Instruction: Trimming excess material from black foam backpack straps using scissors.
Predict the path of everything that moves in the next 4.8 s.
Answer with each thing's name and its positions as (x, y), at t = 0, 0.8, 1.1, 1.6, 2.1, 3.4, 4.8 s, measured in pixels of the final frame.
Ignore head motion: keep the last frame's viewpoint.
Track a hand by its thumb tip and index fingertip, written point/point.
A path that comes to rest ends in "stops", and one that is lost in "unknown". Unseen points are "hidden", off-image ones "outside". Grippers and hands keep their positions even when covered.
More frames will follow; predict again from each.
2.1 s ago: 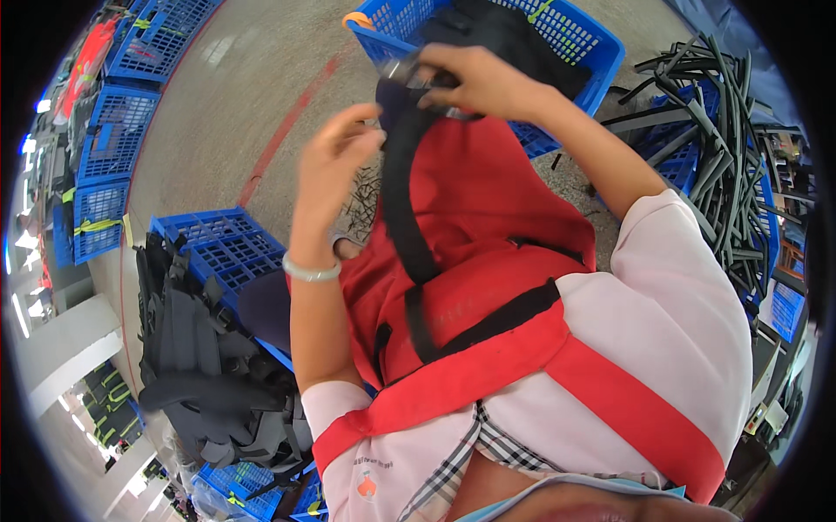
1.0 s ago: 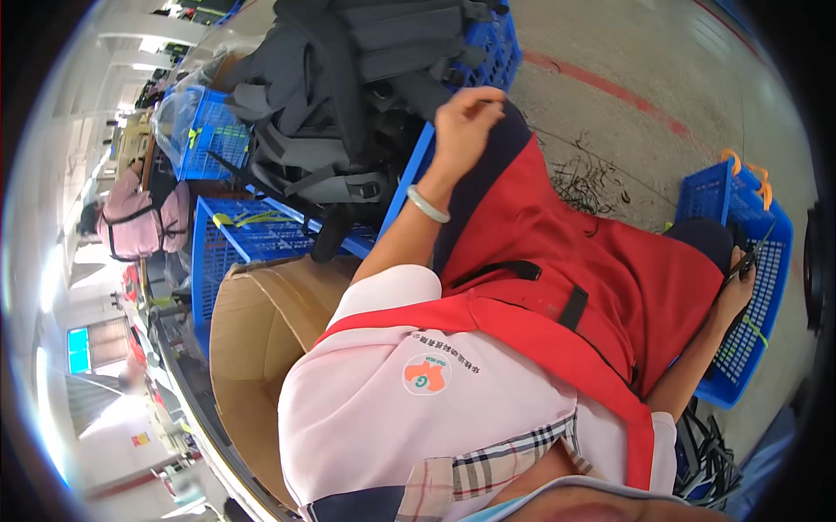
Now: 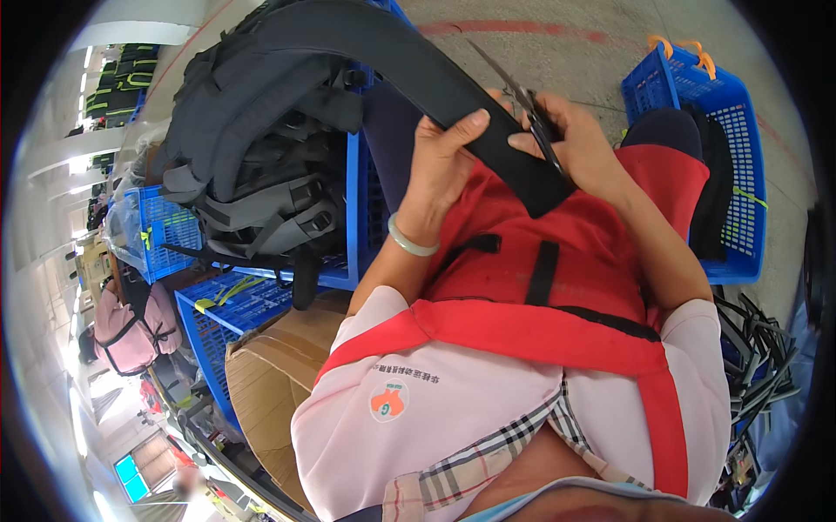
black-handled metal scissors: (530, 107) (541, 123) (523, 114) (530, 124) (527, 123) (531, 118) (543, 74)
black padded backpack strap: (421, 72) (430, 76) (441, 75) (441, 75) (435, 80) (434, 73) (456, 39)
left hand: (482, 113)/(485, 96) (432, 81)/(427, 66) (464, 91)/(455, 77) (469, 95)/(461, 82) (445, 86)/(437, 68) (463, 88)/(446, 64) (493, 62)/(486, 36)
right hand: (516, 142)/(527, 125) (531, 179)/(544, 128) (516, 174)/(535, 118) (521, 180)/(537, 132) (521, 174)/(540, 137) (524, 185)/(544, 132) (530, 125)/(547, 95)

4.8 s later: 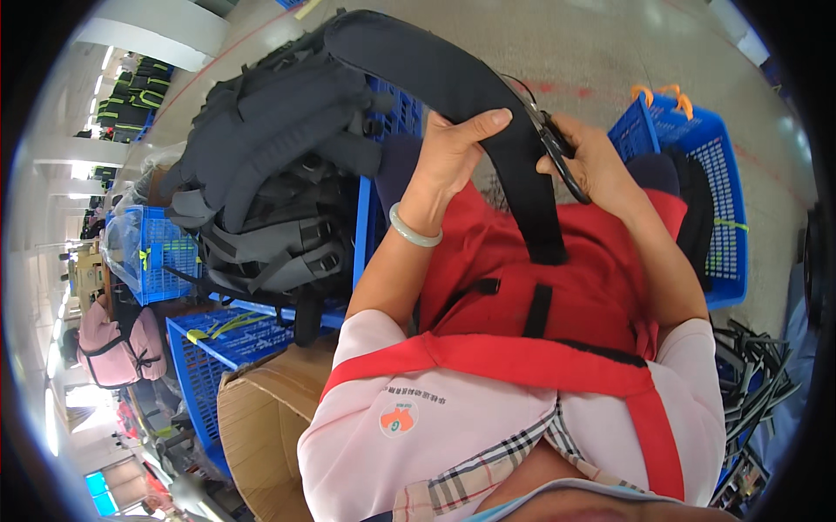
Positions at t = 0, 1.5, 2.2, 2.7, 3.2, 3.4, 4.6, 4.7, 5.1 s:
black-handled metal scissors: (541, 125) (589, 118) (590, 178) (603, 189) (623, 206) (629, 210) (575, 211) (564, 212) (554, 210)
black padded backpack strap: (473, 94) (539, 168) (536, 185) (545, 203) (554, 222) (555, 229) (523, 192) stops
left hand: (502, 115)/(497, 92) (542, 173)/(533, 144) (536, 160)/(540, 152) unknown
right hand: (530, 169)/(543, 144) (556, 139)/(567, 144) (583, 228)/(609, 178) (599, 232)/(619, 197) (620, 250)/(634, 212) (637, 255)/(645, 220) (559, 269)/(578, 222) (548, 268)/(570, 223) (541, 262)/(559, 225)

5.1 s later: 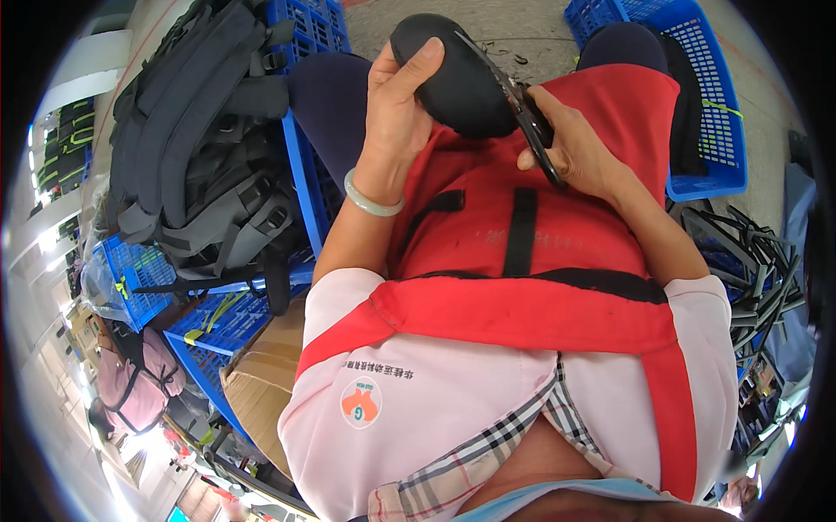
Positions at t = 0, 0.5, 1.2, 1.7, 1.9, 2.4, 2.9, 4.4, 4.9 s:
black-handled metal scissors: (513, 95) (531, 88) (577, 91) (624, 123) (635, 128) (659, 133) (657, 127) (580, 110) (552, 119)
black padded backpack strap: (457, 78) (465, 79) (498, 96) (539, 120) (548, 127) (578, 146) (584, 158) (419, 32) (419, 46)
left hand: (432, 45)/(436, 33) (451, 48)/(452, 36) (506, 74)/(510, 59) (558, 126)/(562, 111) (568, 138)/(574, 121) (591, 167)/(608, 148) (599, 182)/(616, 161) (496, 75)/(484, 47) (483, 94)/(474, 62)
right hand: (509, 162)/(524, 114) (520, 142)/(537, 116) (577, 153)/(597, 123) (627, 179)/(641, 138) (646, 186)/(658, 147) (677, 190)/(691, 147) (696, 166)/(707, 131) (574, 166)/(594, 120) (555, 188)/(570, 141)

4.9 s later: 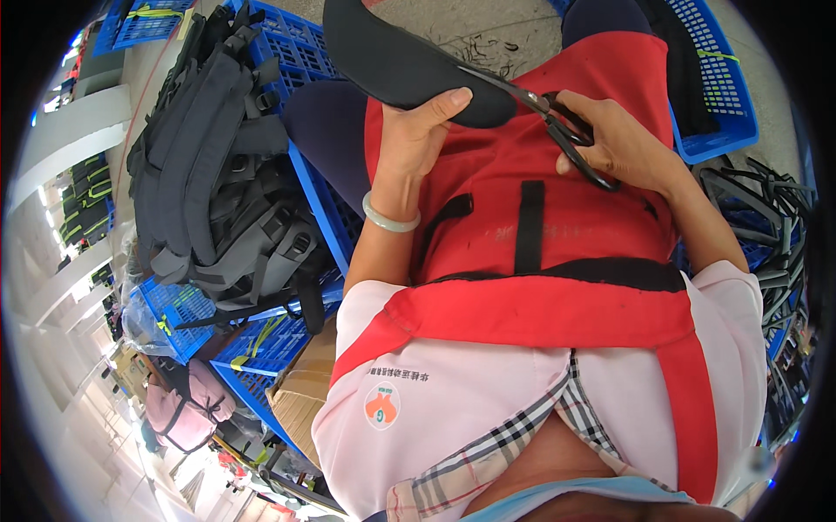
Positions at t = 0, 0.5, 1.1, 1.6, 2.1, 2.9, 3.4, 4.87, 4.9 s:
black-handled metal scissors: (538, 104) (535, 104) (524, 103) (509, 94) (506, 94) (497, 86) stops
left hand: (462, 95)/(446, 66) (453, 89)/(441, 58) (454, 87)/(443, 69) (452, 84)/(443, 66) (454, 86)/(445, 70) (445, 77)/(433, 62) (433, 78)/(428, 61) (428, 84)/(422, 69) (428, 84)/(422, 69)
right hand: (553, 174)/(563, 123) (546, 179)/(551, 107) (532, 153)/(547, 128) (517, 167)/(531, 103) (517, 165)/(529, 105) (518, 138)/(520, 89) (519, 160)/(519, 92) (519, 143)/(517, 99) (519, 145)/(516, 98)

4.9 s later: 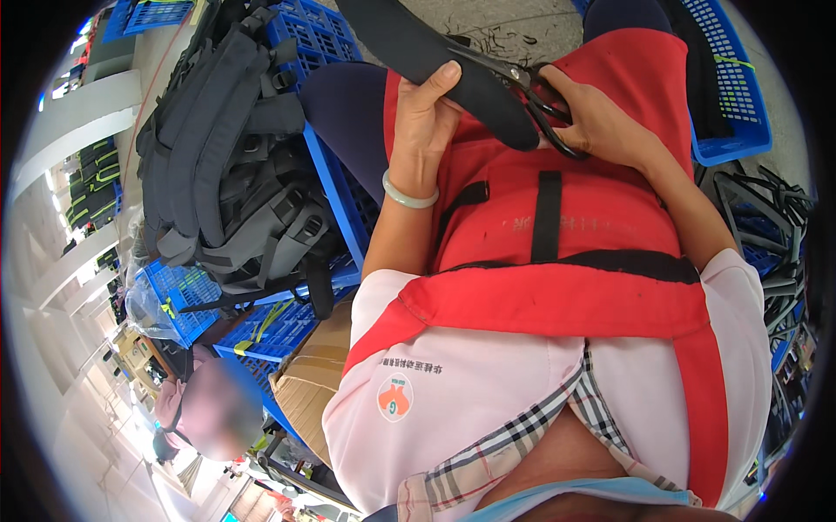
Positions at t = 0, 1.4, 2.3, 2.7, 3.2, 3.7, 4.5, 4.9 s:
black-handled metal scissors: (520, 78) (508, 72) (508, 68) (531, 55) (531, 100) (503, 60) stops
black padded backpack strap: (411, 44) (410, 43) (417, 47) (408, 41) (412, 67) (422, 61) stops
left hand: (452, 68)/(447, 53) (455, 67)/(448, 46) (468, 70)/(460, 52) (459, 69)/(458, 51) (390, 54)/(401, 46) (414, 56)/(406, 39) (413, 58)/(408, 40) (429, 62)/(422, 46)
right hand: (541, 134)/(538, 87) (526, 113)/(526, 81) (521, 105)/(522, 82) (528, 102)/(526, 90) (545, 121)/(538, 102) (530, 113)/(519, 67) (519, 106)/(516, 75) (522, 117)/(519, 66)

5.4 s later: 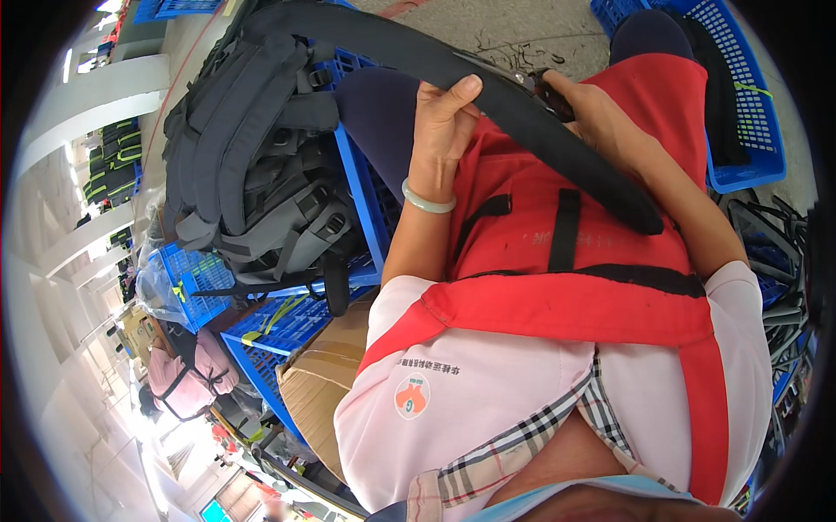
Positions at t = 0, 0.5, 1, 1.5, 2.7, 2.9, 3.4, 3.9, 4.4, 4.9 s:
black-handled metal scissors: (528, 82) (526, 78) (519, 72) (506, 69) (598, 28) (739, 62) (711, 72) outside outside (519, 22)
black padded backpack strap: (464, 78) (459, 74) (471, 80) (467, 81) (566, 46) (675, 36) (695, 52) hidden hidden hidden
black padded backpack strap: (244, 130) (244, 130) (244, 130) (244, 130) (244, 130) (244, 130) (244, 130) (244, 130) (227, 134) (295, 94)
left hand: (476, 83)/(466, 67) (461, 70)/(449, 58) (465, 70)/(456, 58) (455, 67)/(445, 53) outside (515, 27)/(525, 23) (541, 63)/(544, 59) (347, 83)/(345, 75) (235, 138)/(244, 135) (407, 116)/(391, 93)
right hand: (540, 121)/(544, 94) (547, 118)/(538, 81) (535, 108)/(535, 74) (532, 114)/(531, 72) (577, 33)/(573, 35) (719, 35)/(710, 35) (698, 69)/(690, 66) outside (640, 2)/outside (518, 82)/(514, 61)

